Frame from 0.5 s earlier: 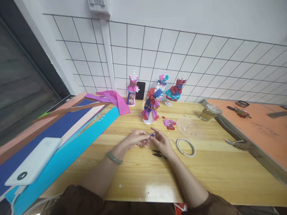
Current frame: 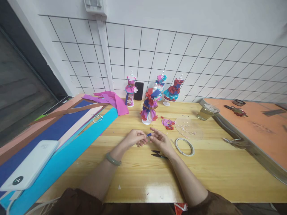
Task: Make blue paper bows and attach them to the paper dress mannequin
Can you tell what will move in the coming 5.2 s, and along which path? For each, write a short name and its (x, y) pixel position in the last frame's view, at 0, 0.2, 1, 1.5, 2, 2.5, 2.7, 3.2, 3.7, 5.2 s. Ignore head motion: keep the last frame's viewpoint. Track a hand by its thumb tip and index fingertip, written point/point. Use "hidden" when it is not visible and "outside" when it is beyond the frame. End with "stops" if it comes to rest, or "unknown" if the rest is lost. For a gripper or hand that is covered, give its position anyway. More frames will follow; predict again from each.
left hand: (148, 136)/(147, 139) (149, 136)/(148, 140) (149, 139)/(150, 143) (149, 139)/(150, 140) (148, 137)/(149, 139) (148, 136)/(150, 139) (149, 136)/(150, 136) (147, 135)/(147, 134) (148, 136)/(148, 135) (147, 136)/(146, 128)

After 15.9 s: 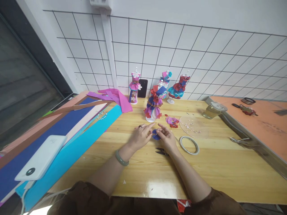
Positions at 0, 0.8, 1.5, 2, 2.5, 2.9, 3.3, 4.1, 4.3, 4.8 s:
blue paper bow: (156, 134) (156, 133) (156, 133) (153, 132) (153, 131) (155, 131) (156, 131) (160, 127) (161, 120) (161, 110)
left hand: (151, 134)/(155, 124) (152, 134)/(156, 125) (151, 132)/(150, 119) (153, 133)/(149, 121) (154, 134)/(152, 122) (148, 123)/(145, 116) (149, 117)/(142, 108) (157, 111)/(144, 98) stops
right hand: (157, 131)/(158, 124) (159, 130)/(161, 124) (159, 130)/(161, 123) (159, 129)/(159, 123) (157, 131)/(158, 124) (159, 130)/(159, 123) (160, 130)/(159, 124) (161, 128)/(163, 119) (163, 122)/(164, 111) (162, 111)/(165, 101)

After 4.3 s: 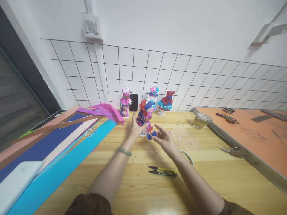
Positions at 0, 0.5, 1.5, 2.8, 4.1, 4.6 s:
blue paper bow: (152, 135) (151, 124) (150, 123) (145, 122) (139, 139) (139, 139)
right hand: (153, 137)/(154, 124) (152, 125)/(155, 114) (153, 123)/(155, 116) (149, 121)/(150, 121) stops

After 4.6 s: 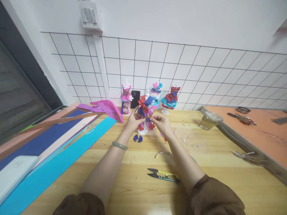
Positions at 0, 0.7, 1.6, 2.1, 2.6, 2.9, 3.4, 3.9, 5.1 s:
blue paper bow: (138, 139) (138, 139) (138, 139) (138, 139) (138, 139) (138, 139) (136, 139) (135, 135) (138, 123)
left hand: (146, 119)/(139, 106) (146, 118)/(139, 107) (149, 120)/(141, 105) (147, 119)/(140, 106) (146, 118)/(138, 105) (144, 120)/(138, 105) (135, 119)/(132, 107) (137, 117)/(134, 108) (136, 126)/(138, 124)
right hand: (149, 119)/(150, 118) (149, 118)/(149, 118) (150, 118)/(150, 118) (149, 118)/(148, 118) (154, 116)/(152, 116) (155, 123)/(155, 126) (140, 138)/(140, 139) (140, 138)/(138, 138) (154, 117)/(155, 115)

